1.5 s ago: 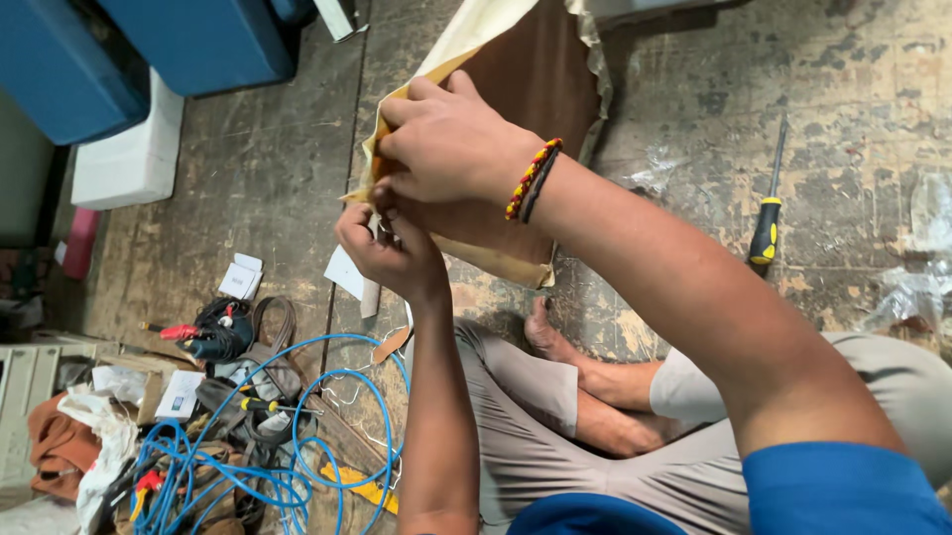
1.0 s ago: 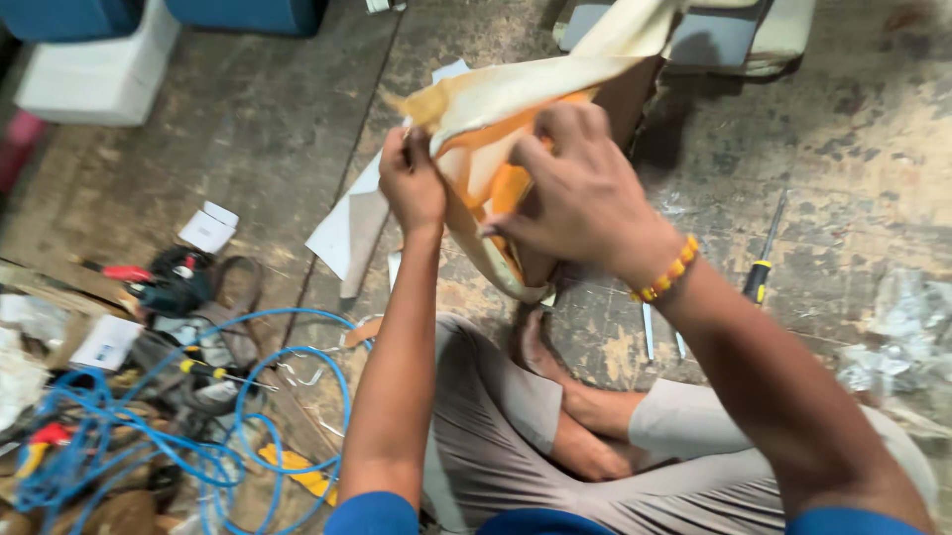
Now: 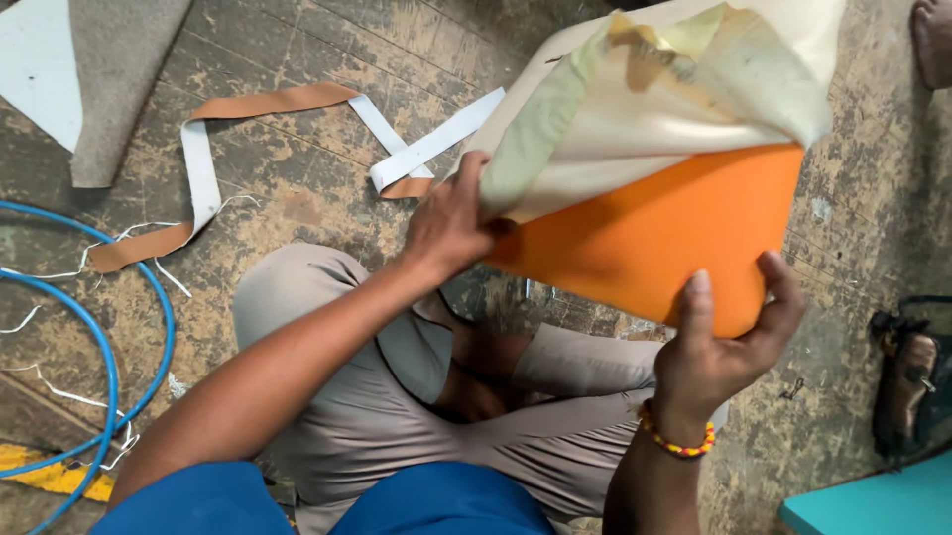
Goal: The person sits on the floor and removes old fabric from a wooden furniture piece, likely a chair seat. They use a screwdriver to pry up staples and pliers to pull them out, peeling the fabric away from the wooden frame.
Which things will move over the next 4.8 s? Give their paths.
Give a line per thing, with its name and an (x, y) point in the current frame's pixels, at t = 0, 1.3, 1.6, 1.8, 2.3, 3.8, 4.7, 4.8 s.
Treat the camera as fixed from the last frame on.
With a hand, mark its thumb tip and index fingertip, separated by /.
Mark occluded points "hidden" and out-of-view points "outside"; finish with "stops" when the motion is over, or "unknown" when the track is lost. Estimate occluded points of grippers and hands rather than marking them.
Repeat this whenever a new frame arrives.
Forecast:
wooden chair seat with orange padding and cream cover: (669, 163) outside outside outside (503, 2) (419, 110) (402, 149) (401, 151)
screwdriver with black and yellow handle: (629, 220) (629, 220) (629, 220) (629, 220) (629, 220) (629, 218) (527, 363) (529, 364)
left hand: (512, 228)/(487, 161) (392, 41)/outside (362, 18)/outside (367, 10)/(365, 4) (454, 112)/(423, 58) (503, 252)/(461, 226) (491, 270)/(448, 243) (495, 270)/(451, 243)

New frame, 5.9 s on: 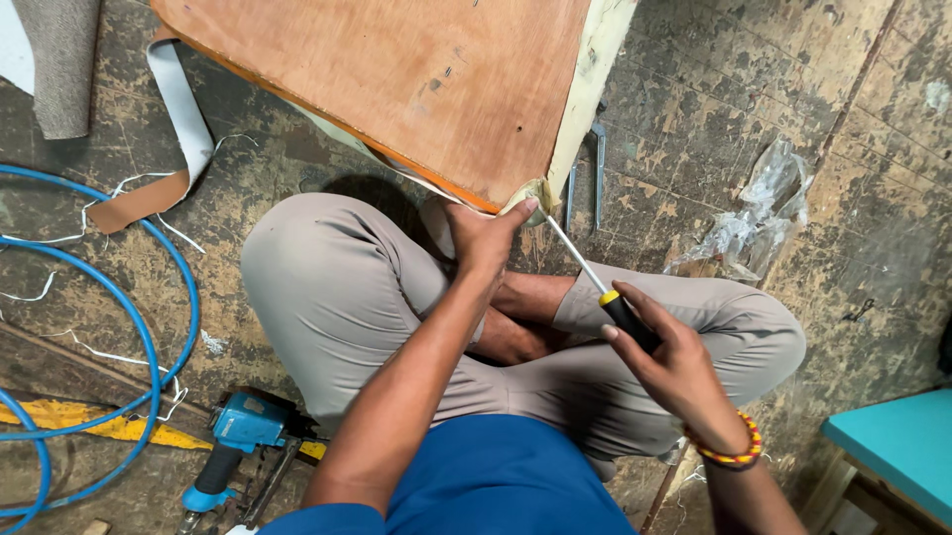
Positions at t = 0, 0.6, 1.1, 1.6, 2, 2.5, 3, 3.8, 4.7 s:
screwdriver with black and yellow handle: (602, 290) (600, 284) (572, 290) (563, 291) (554, 290) (561, 295) (549, 296) (541, 292) (734, 193)
left hand: (532, 201)/(475, 169) (527, 202)/(470, 173) (520, 202)/(473, 182) (523, 198)/(481, 175) (503, 183)/(471, 165) (505, 184)/(466, 165) (506, 184)/(475, 170) (506, 182)/(481, 169) (501, 239)/(456, 198)
right hand: (610, 333)/(617, 285) (618, 326)/(612, 283) (578, 331)/(587, 290) (557, 328)/(573, 288) (563, 317)/(567, 292) (569, 317)/(572, 295) (564, 313)/(537, 313) (560, 296)/(530, 317) (716, 215)/(706, 215)

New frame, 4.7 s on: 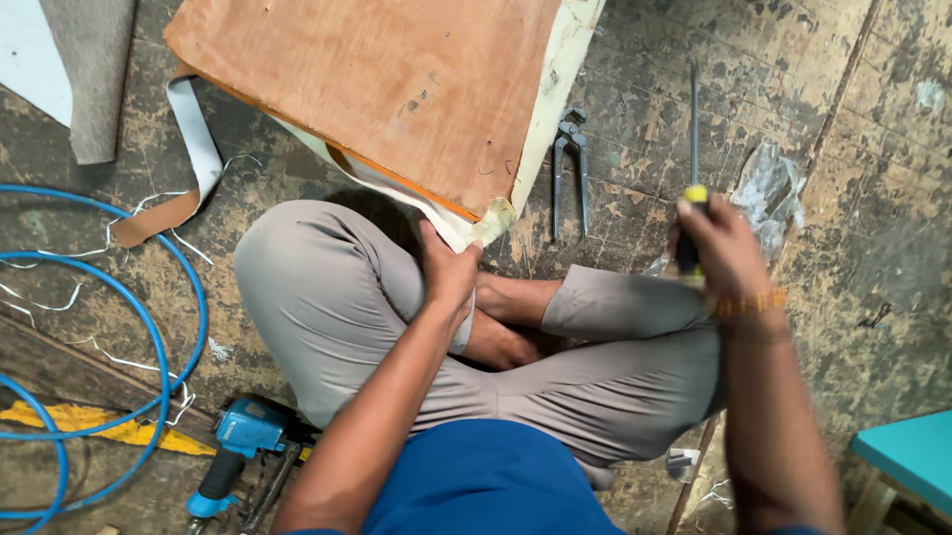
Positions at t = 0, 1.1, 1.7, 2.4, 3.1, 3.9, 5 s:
screwdriver with black and yellow handle: (695, 186) (648, 150) stops
left hand: (480, 242)/(437, 205) (496, 260)/(502, 250) (511, 275)/(508, 279) (513, 269)/(511, 272) (510, 247)/(507, 243) (501, 238)/(500, 227) (502, 238)/(497, 224)
right hand: (683, 209)/(676, 211) (535, 234)/(525, 224) (518, 232)/(523, 201) (569, 201)/(593, 188) (538, 222)/(543, 240) (516, 245)/(525, 243) (517, 245)/(518, 243)

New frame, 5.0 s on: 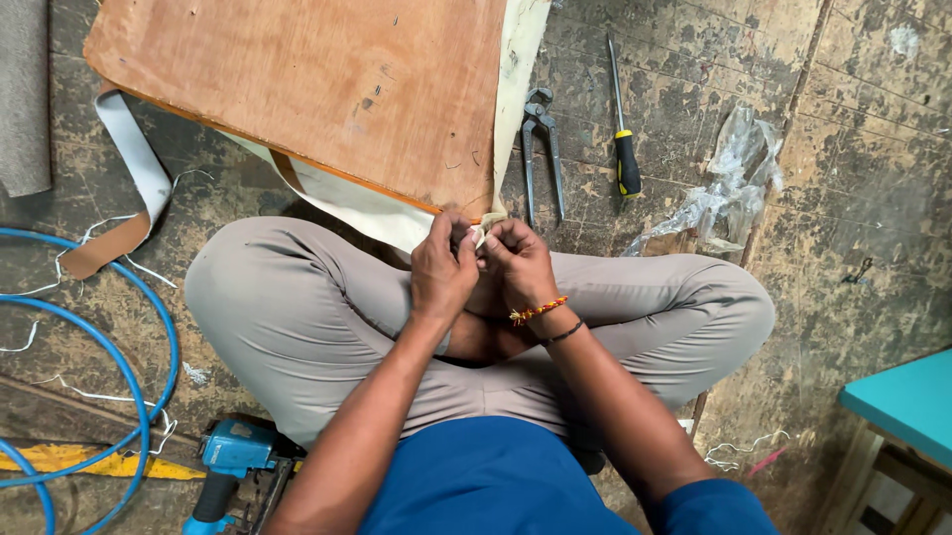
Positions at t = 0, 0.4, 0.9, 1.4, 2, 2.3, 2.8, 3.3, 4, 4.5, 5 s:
wooden chair seat with orange padding and cream cover: (324, 82) (323, 83) (325, 63) (320, 52) (307, 67) (299, 61) (296, 68) (295, 65) (296, 71) (300, 64) (297, 61)
metal pincer pliers: (540, 147) (540, 147) (540, 147) (562, 139) (552, 92) (521, 84) (553, 156) (519, 87) (557, 126) (553, 55) (568, 81)
left hand: (471, 234)/(464, 220) (464, 234)/(454, 228) (516, 245)/(491, 196) (478, 249)/(484, 237) (472, 272)/(475, 263) (475, 261)/(479, 260) (472, 262)/(477, 261) (477, 267)/(478, 266) (473, 266)/(478, 265) stops
right hand: (489, 239)/(491, 237) (495, 234)/(497, 235) (527, 163)/(573, 139) (549, 143)/(554, 164) (563, 111)/(582, 117) (565, 95)/(589, 118) (552, 183)/(557, 176) (532, 107)/(573, 128) (559, 149)/(561, 144) (560, 81)/(563, 50) (577, 108)/(580, 105)

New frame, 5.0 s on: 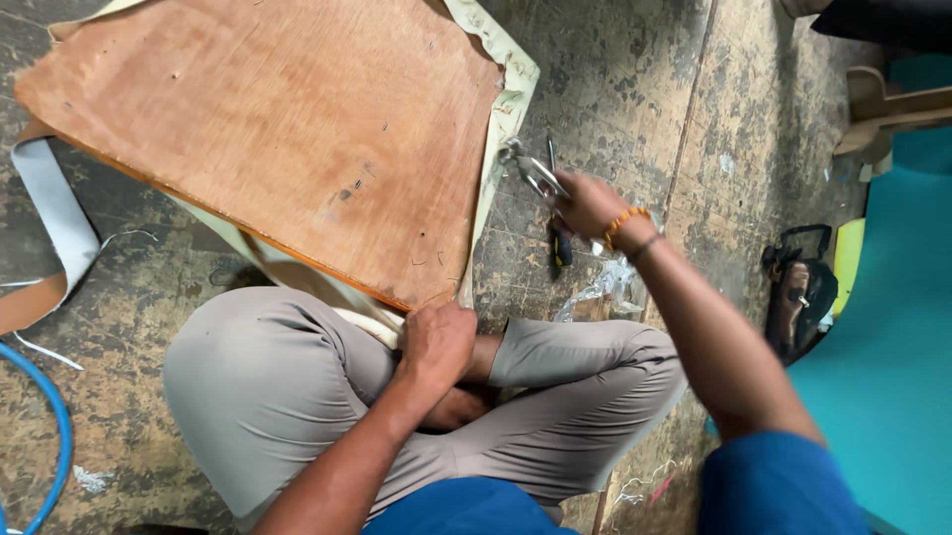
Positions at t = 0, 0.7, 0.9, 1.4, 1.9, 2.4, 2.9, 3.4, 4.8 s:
metal pincer pliers: (543, 180) (542, 149) (542, 143) (550, 205) (550, 210) (547, 155) (542, 158) (548, 221) (549, 222)
right hand: (548, 201)/(546, 197) (548, 166)/(556, 163) (556, 156)/(551, 147) (548, 227)/(551, 223) (552, 234)/(547, 209) (567, 177)/(543, 158) (557, 163)/(543, 153) (557, 234)/(546, 220) (553, 237)/(541, 216)

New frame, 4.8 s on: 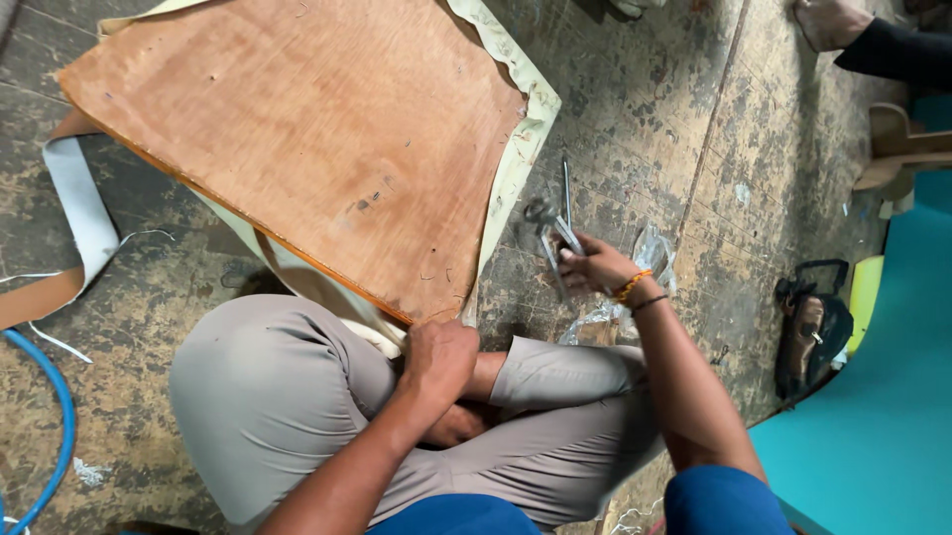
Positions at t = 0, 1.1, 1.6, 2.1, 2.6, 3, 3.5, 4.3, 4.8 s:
wooden chair seat with orange padding and cream cover: (324, 141) (324, 147) (328, 144) (318, 143) (318, 142) (322, 144) (349, 127) (377, 124) (356, 120)
metal pincer pliers: (558, 242) (567, 197) (586, 195) (586, 144) (583, 136) (576, 172) (553, 239) (592, 166) (594, 126)
left hand: (461, 340)/(461, 341) (460, 342)/(461, 342) (461, 343)/(462, 344) (465, 351)/(466, 348) (465, 351)/(466, 350) (463, 347)/(464, 346) (451, 355)/(449, 344) (448, 255)/(454, 212) (440, 245)/(441, 218)
right hand: (561, 257)/(550, 235) (565, 221)/(561, 196) (596, 213)/(585, 179) (601, 158)/(579, 124) (591, 144)/(570, 130) (583, 194)/(570, 176) (550, 252)/(543, 230) (599, 170)/(590, 164) (608, 127)/(595, 130)

